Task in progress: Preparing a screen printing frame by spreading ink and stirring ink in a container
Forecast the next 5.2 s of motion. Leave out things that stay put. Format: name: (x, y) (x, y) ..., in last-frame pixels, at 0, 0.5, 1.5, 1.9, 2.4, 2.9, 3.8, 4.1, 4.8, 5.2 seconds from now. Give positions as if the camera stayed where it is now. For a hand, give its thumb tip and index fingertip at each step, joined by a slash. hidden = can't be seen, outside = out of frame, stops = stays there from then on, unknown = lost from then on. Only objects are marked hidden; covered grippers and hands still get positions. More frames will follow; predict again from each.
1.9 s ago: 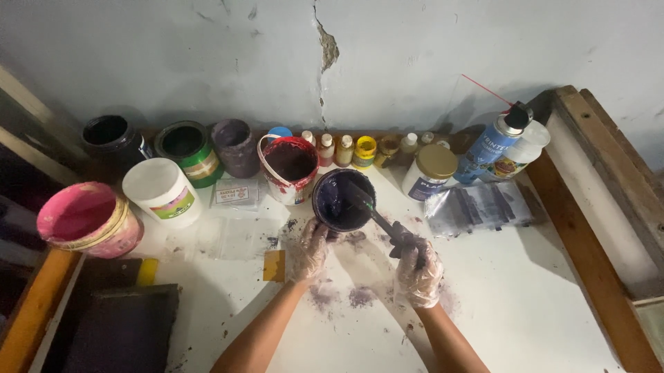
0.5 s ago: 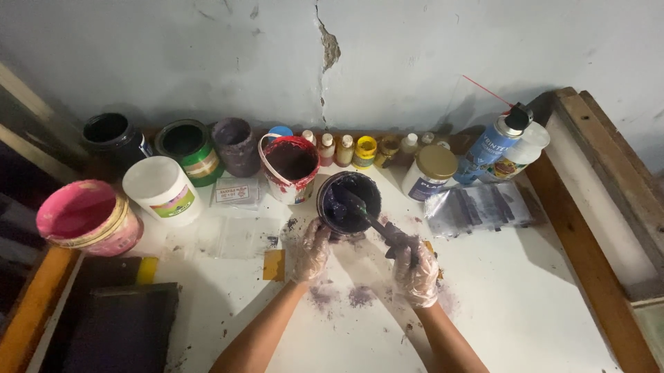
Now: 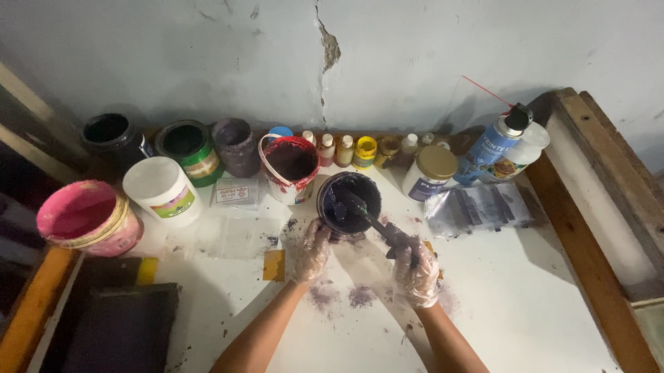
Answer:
ink-coated spatula: (373, 222) (374, 222) (379, 229) (384, 219) (385, 219) (382, 220) (384, 222) (376, 230) (392, 215) (383, 219)
dark stained rag: (400, 242) (401, 242) (403, 242) (413, 238) (415, 243) (412, 243) (405, 241) (399, 243) (421, 240) (412, 242)
right hand: (406, 242)/(396, 246) (406, 243)/(394, 246) (412, 232)/(390, 234) (415, 241)/(432, 227) (422, 246)/(438, 236) (410, 239)/(409, 234) (406, 241)/(397, 246) (410, 235)/(388, 243) (420, 242)/(442, 230) (425, 235)/(411, 233)

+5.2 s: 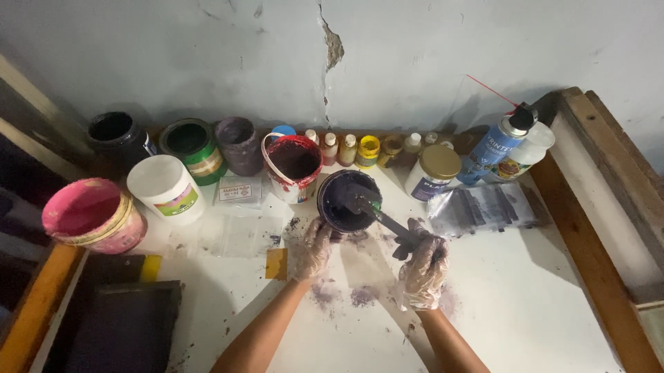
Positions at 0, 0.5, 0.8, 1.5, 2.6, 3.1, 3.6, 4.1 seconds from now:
dark purple ink tub: (348, 204) (348, 203) (360, 209) (350, 198) (350, 175) stops
ink-coated spatula: (386, 220) (384, 220) (385, 233) (381, 218) (387, 172) stops
dark stained rag: (415, 242) (413, 240) (400, 247) (398, 233) (412, 237) (419, 240) (418, 237) (401, 240)
left hand: (327, 232)/(337, 224) (329, 233)/(333, 223) (337, 236)/(342, 228) (335, 230)/(336, 221) (297, 249)/(301, 239) (239, 251)/(232, 245) (267, 258)/(269, 253) (250, 238)/(247, 235)
right hand: (428, 236)/(413, 233) (414, 238)/(403, 243) (400, 249)/(391, 244) (400, 240)/(404, 225) (400, 225)/(406, 236) (416, 238)/(406, 233) (408, 235)/(404, 229) (392, 241)/(386, 237)

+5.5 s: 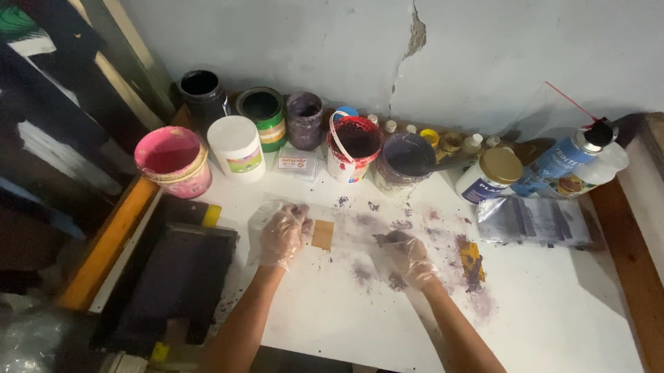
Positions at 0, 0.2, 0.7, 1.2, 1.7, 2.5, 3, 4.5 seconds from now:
dark stained rag: (394, 241) (419, 250) (466, 266) (473, 271) (480, 268) (465, 250) (425, 255) (363, 271)
clear plastic sheet: (330, 230) (352, 235) (388, 251) (392, 256) (393, 255) (387, 252) (382, 250) (357, 245)
left hand: (314, 222)/(302, 208) (306, 221)/(295, 205) (333, 246)/(329, 212) (343, 250)/(343, 224) (338, 249)/(340, 228) (315, 226)/(320, 210) (319, 224)/(315, 230) (211, 250)/(188, 233)
right hand: (376, 238)/(380, 239) (401, 248)/(403, 257) (448, 259)/(449, 265) (458, 270)/(458, 276) (465, 259)/(467, 270) (452, 236)/(453, 260) (419, 249)/(411, 252) (347, 279)/(339, 271)

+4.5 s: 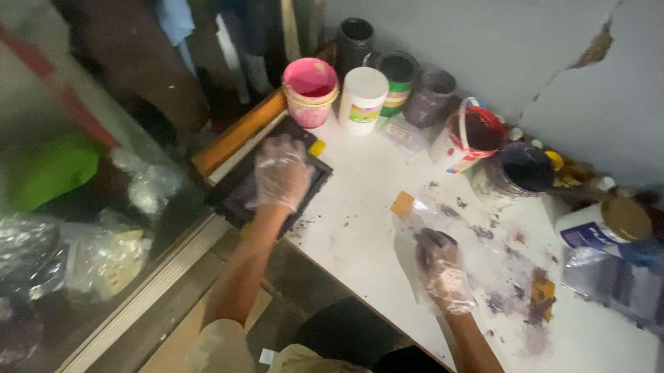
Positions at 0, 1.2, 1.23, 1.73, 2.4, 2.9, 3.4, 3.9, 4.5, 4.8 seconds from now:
dark stained rag: (434, 247) (455, 259) (461, 260) (530, 311) (566, 315) (553, 318) (572, 310) (575, 312) (619, 230) (602, 193)
small screen printing frame: (275, 189) (405, 220) (410, 222) (467, 267) (492, 276) (484, 272) (489, 271) (492, 271) (506, 273) (505, 273)
small dark squeegee: hidden (400, 258) (406, 259) (476, 310) (508, 315) (503, 312) stops
left hand: (314, 170)/(303, 148) (388, 206)/(375, 199) (393, 209)/(380, 202) (456, 260)/(444, 243) (464, 310)/(469, 253) (461, 306)/(477, 253) (462, 308)/(468, 252) (468, 305)/(471, 248) (487, 298)/(510, 247) (487, 298)/(506, 250)
right hand: (416, 248)/(411, 238) (437, 245)/(430, 256) (441, 246)/(436, 260) (501, 293)/(510, 286) (544, 304)/(544, 295) (523, 305)/(528, 299) (560, 301)/(562, 311) (563, 292)/(547, 292) (609, 208)/(608, 213) (594, 176)/(583, 178)

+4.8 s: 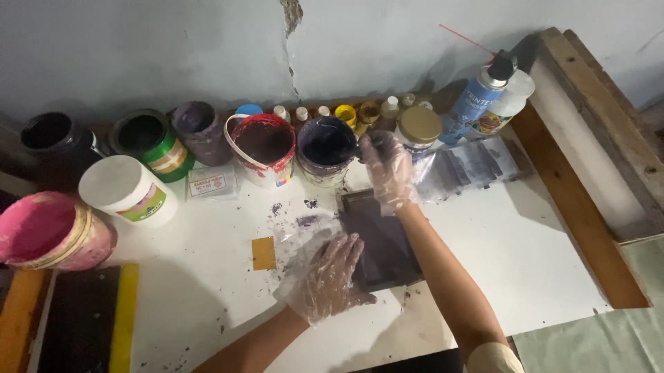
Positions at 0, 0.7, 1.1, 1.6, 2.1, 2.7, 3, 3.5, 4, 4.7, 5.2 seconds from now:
ink-coated spatula: (358, 149) (379, 168) (390, 172) (407, 179) (443, 216) (439, 225) (438, 226) (440, 222) stops
dark stained rag: (381, 146) (416, 180) (430, 185) (456, 197) (494, 220) (488, 220) stops
right hand: (363, 139)/(362, 140) (411, 177)/(409, 169) (417, 222)/(443, 184) (456, 200)/(465, 190) (502, 220)/(497, 206) (492, 219)/(499, 211) (473, 218)/(502, 220) (505, 215)/(480, 217) (484, 219)/(501, 215) (479, 219)/(505, 217) (492, 225)/(499, 212)

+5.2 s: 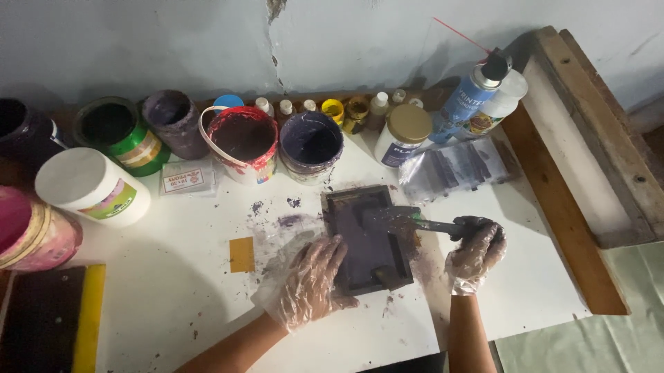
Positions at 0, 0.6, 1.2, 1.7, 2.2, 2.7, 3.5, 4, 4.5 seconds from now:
ink-coated spatula: (426, 225) (434, 208) (342, 148) stops
dark stained rag: (473, 230) (474, 227) (375, 156) (412, 271) (407, 262) hidden hidden hidden hidden
small dark squeegee: (387, 278) (387, 278) (387, 278) (390, 276) (382, 260) (365, 202) (360, 207) (359, 210) (386, 256)
right hand: (480, 234)/(488, 221) (472, 221)/(470, 214) (365, 148)/(361, 147) (386, 284)/(382, 276) (387, 265)/(382, 254) (367, 209)/(353, 198) (352, 192)/(349, 179) (339, 197)/(346, 187) (401, 258)/(399, 260)

